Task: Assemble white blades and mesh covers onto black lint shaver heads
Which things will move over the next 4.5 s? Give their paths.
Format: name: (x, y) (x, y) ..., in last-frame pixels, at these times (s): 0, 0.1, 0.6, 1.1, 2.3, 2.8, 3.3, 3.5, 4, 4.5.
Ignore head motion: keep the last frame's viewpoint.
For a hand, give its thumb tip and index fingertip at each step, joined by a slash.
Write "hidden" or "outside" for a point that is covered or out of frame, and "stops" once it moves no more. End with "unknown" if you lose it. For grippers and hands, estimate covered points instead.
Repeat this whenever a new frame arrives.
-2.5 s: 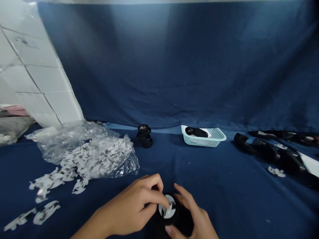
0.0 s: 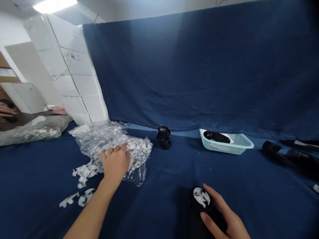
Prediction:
black lint shaver body: (202, 214) (202, 214) (202, 214) (201, 213) (204, 204) (203, 203) (207, 206) (206, 206) (212, 201) (222, 188)
white shaver blade: (201, 197) (201, 196) (202, 197) (199, 196) (207, 187) hidden hidden hidden hidden hidden
black-rimmed metal mesh cover: (163, 131) (163, 131) (163, 131) (163, 131) (201, 177) (202, 184) (207, 187) (206, 186) (202, 177) (205, 181)
left hand: (127, 151)/(126, 145) (126, 149)/(124, 143) (127, 151)/(127, 148) (162, 134)/(156, 126) (205, 182)/(197, 183) (208, 197)/(214, 179) (211, 201)/(216, 180) (211, 201)/(214, 179) (204, 188)/(204, 167) (208, 193)/(205, 167)
right hand: (205, 211)/(203, 187) (205, 210)/(203, 187) (205, 210)/(203, 187) (204, 210)/(202, 186) (210, 201)/(212, 171) (207, 198)/(211, 171) (208, 199)/(213, 172) (209, 200)/(215, 172) (226, 185)/(205, 175) (223, 202)/(226, 175)

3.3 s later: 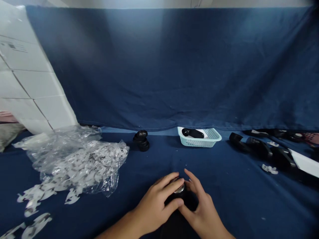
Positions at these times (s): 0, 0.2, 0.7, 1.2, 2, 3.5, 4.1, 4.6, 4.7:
black lint shaver body: (177, 207) (177, 208) (179, 203) (189, 187) (192, 203) (190, 198) (191, 202) (190, 225) (189, 223)
black-rimmed metal mesh cover: (178, 188) (178, 186) (173, 179) (176, 182) (177, 186) (174, 186) (170, 189) (176, 201) (175, 205)
left hand: (181, 202)/(185, 179) (181, 202)/(184, 179) (173, 190)/(174, 169) (175, 195)/(175, 169) (176, 215)/(183, 189) (178, 191)/(176, 178) (183, 198)/(178, 183) (197, 235)/(182, 185) outside/(186, 193)
right hand: (179, 200)/(184, 171) (180, 200)/(186, 171) (192, 184)/(175, 176) (191, 201)/(194, 173) (193, 183)/(185, 182) (188, 183)/(184, 177) (191, 186)/(184, 177) (190, 187)/(172, 201) (186, 191)/(171, 203)

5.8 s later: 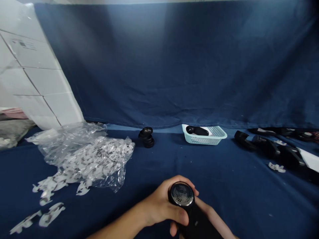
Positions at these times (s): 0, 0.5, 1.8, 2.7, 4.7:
black lint shaver body: (194, 221) (193, 212) (185, 201) (177, 196) (197, 203)
black-rimmed metal mesh cover: (182, 195) (177, 187) (187, 175) (195, 197) hidden
left hand: (191, 228)/(194, 192) (191, 213)/(184, 178) (182, 187)/(187, 183) (185, 195)/(185, 186) (199, 234)/(191, 189)

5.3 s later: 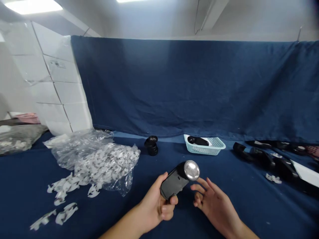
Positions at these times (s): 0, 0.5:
black lint shaver body: (175, 181) (187, 185)
black-rimmed metal mesh cover: (191, 170) (207, 185)
left hand: (167, 174)/(177, 195) (189, 208)/(183, 186)

